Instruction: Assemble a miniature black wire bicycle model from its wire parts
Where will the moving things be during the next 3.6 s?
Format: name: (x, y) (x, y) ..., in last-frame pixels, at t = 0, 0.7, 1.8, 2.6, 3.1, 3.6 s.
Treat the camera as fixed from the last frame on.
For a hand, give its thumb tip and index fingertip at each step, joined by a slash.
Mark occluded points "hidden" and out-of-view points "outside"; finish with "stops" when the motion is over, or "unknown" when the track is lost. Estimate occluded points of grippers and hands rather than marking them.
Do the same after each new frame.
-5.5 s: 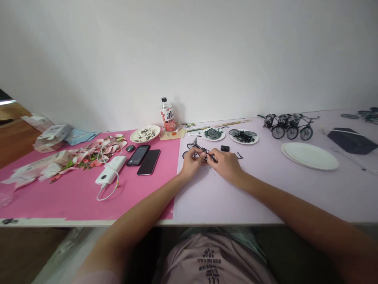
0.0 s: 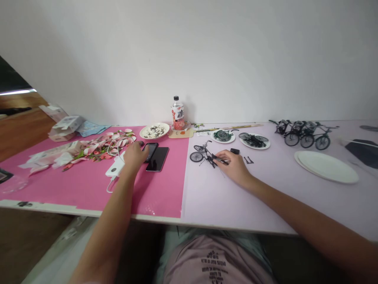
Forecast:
left hand: (150, 146)/(145, 146) (211, 163)/(211, 157) (214, 162)/(214, 158) (213, 160)/(213, 157) (212, 159)/(213, 160) (211, 159)/(214, 163)

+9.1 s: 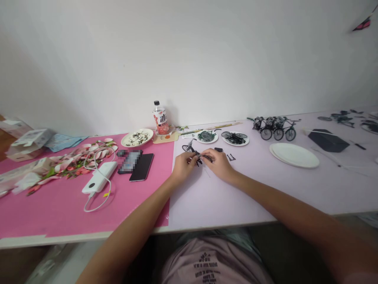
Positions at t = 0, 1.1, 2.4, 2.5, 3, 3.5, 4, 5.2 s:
left hand: (197, 157)/(199, 158) (197, 153)/(197, 158) (198, 155)/(198, 157) (198, 155)/(199, 157) (198, 154)/(198, 157) (198, 153)/(198, 156) (195, 149)/(194, 153) (196, 148)/(194, 153)

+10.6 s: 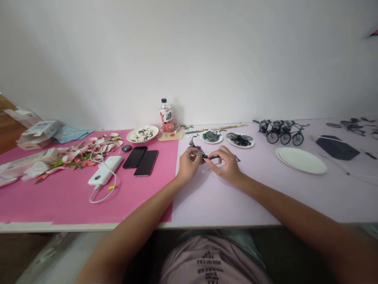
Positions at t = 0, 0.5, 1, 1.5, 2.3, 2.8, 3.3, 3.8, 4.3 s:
right hand: (207, 160)/(209, 159) (208, 157)/(205, 154) (213, 154)/(210, 155) (213, 155)/(208, 157) (211, 157)/(206, 155) (212, 152)/(208, 151) (204, 161)/(204, 161) (206, 159)/(207, 162) (207, 159)/(207, 162)

